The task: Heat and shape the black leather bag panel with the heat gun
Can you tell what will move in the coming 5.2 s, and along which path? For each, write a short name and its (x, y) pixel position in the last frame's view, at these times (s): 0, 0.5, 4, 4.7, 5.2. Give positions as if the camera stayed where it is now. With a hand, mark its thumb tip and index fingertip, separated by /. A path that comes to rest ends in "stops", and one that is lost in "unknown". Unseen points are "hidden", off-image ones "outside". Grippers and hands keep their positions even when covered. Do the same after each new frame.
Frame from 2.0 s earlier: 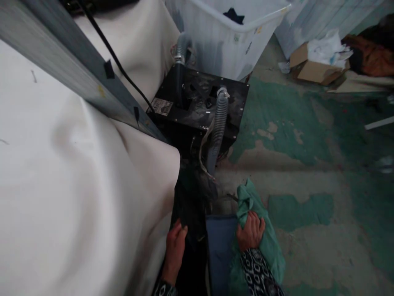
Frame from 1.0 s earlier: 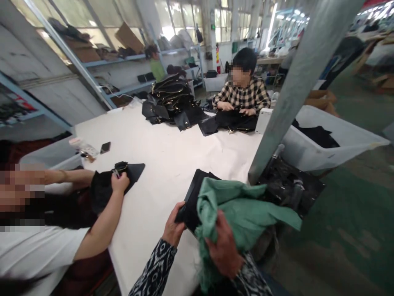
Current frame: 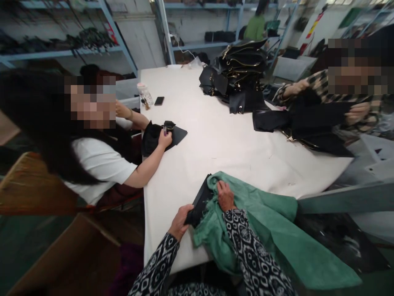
black leather bag panel: (200, 204) hidden (215, 212) (215, 227) (215, 227)
green cloth: (262, 230) (255, 237) hidden hidden hidden
right hand: (219, 190)/(215, 184) (280, 230)/(277, 221) outside/(248, 289) (208, 293)/(201, 287) (205, 266)/(200, 261)

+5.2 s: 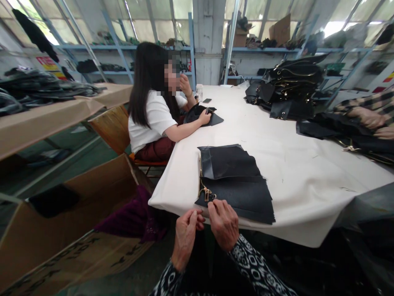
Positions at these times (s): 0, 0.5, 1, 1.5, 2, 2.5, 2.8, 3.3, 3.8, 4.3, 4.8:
left hand: (199, 210)/(203, 213) (191, 198)/(195, 199) (200, 205)/(204, 210) (211, 201)/(213, 210) (206, 200)/(201, 211) (211, 187)/(206, 185) (209, 182)/(207, 186) (211, 189)/(212, 183) (209, 189)/(211, 180) (211, 192)/(217, 181) (210, 193)/(216, 184)
right hand: (211, 209)/(207, 204) (244, 185)/(243, 190) (236, 184)/(233, 175) (236, 186)/(234, 176) (236, 186)/(233, 178) (236, 187)/(233, 178) (239, 186)/(235, 183) (242, 192)/(235, 188) (226, 189)/(224, 178) (226, 205)/(226, 191) (232, 206)/(227, 196)

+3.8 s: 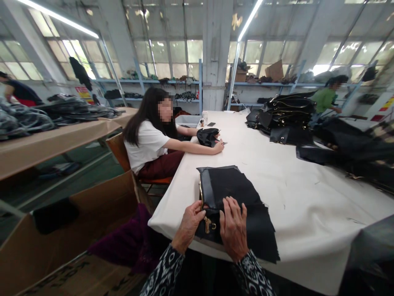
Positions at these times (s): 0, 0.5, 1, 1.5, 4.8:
black leather bag panel: (234, 201) (236, 208) (233, 207) (225, 208) hidden
right hand: (225, 213)/(224, 201) (225, 230)/(226, 215) (231, 232)/(226, 220) (214, 147)/(211, 150) unknown

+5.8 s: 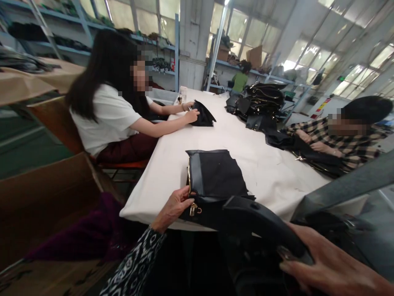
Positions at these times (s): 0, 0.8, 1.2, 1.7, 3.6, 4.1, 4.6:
black leather bag panel: (217, 185) (212, 180) (212, 177) (215, 196) hidden hidden (164, 169)
black heat gun with hose: (265, 226) (226, 203) (220, 195) (242, 179) hidden hidden (239, 198)
left hand: (196, 200)/(199, 193) (194, 199)/(199, 187) (194, 200)/(200, 188) (196, 160)/(194, 162) unknown
right hand: (290, 258)/(275, 229) (240, 224)/(235, 211) (230, 215)/(230, 199) (250, 199)/(252, 200) unknown

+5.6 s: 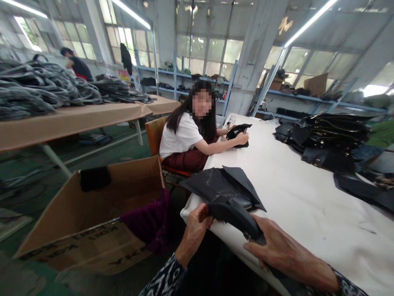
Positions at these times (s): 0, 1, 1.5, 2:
black leather bag panel: (223, 187) (231, 204) (236, 200) (230, 239)
black heat gun with hose: (237, 215) (318, 246) (300, 237) (276, 226)
left hand: (214, 217)/(215, 210) (249, 192)/(251, 197) (244, 161)/(245, 163) (228, 198)/(232, 189)
right hand: (249, 242)/(244, 232) (336, 276)/(325, 259) unknown

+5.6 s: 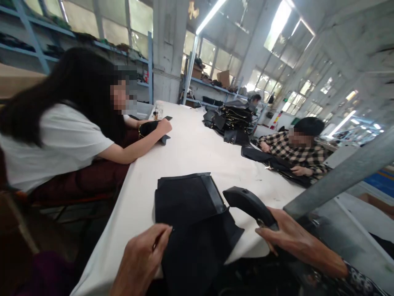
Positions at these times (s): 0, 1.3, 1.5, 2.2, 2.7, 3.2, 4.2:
black leather bag panel: (194, 224) (187, 222) (186, 222) (211, 168) (218, 176) (219, 172) (214, 174)
black heat gun with hose: (251, 206) (267, 173) (294, 202) (323, 220) (312, 214) (255, 200) (238, 186)
left hand: (169, 228)/(171, 232) (197, 181)/(195, 174) (201, 182)/(196, 175) (228, 146)/(224, 148) (208, 210)/(212, 216) (215, 179)/(220, 178) (211, 184)/(216, 182)
right hand: (255, 229)/(258, 229) (271, 182)/(273, 183) (299, 214)/(302, 219) (332, 236)/(335, 244) (320, 230)/(322, 237) (262, 212)/(261, 213) (241, 196)/(244, 194)

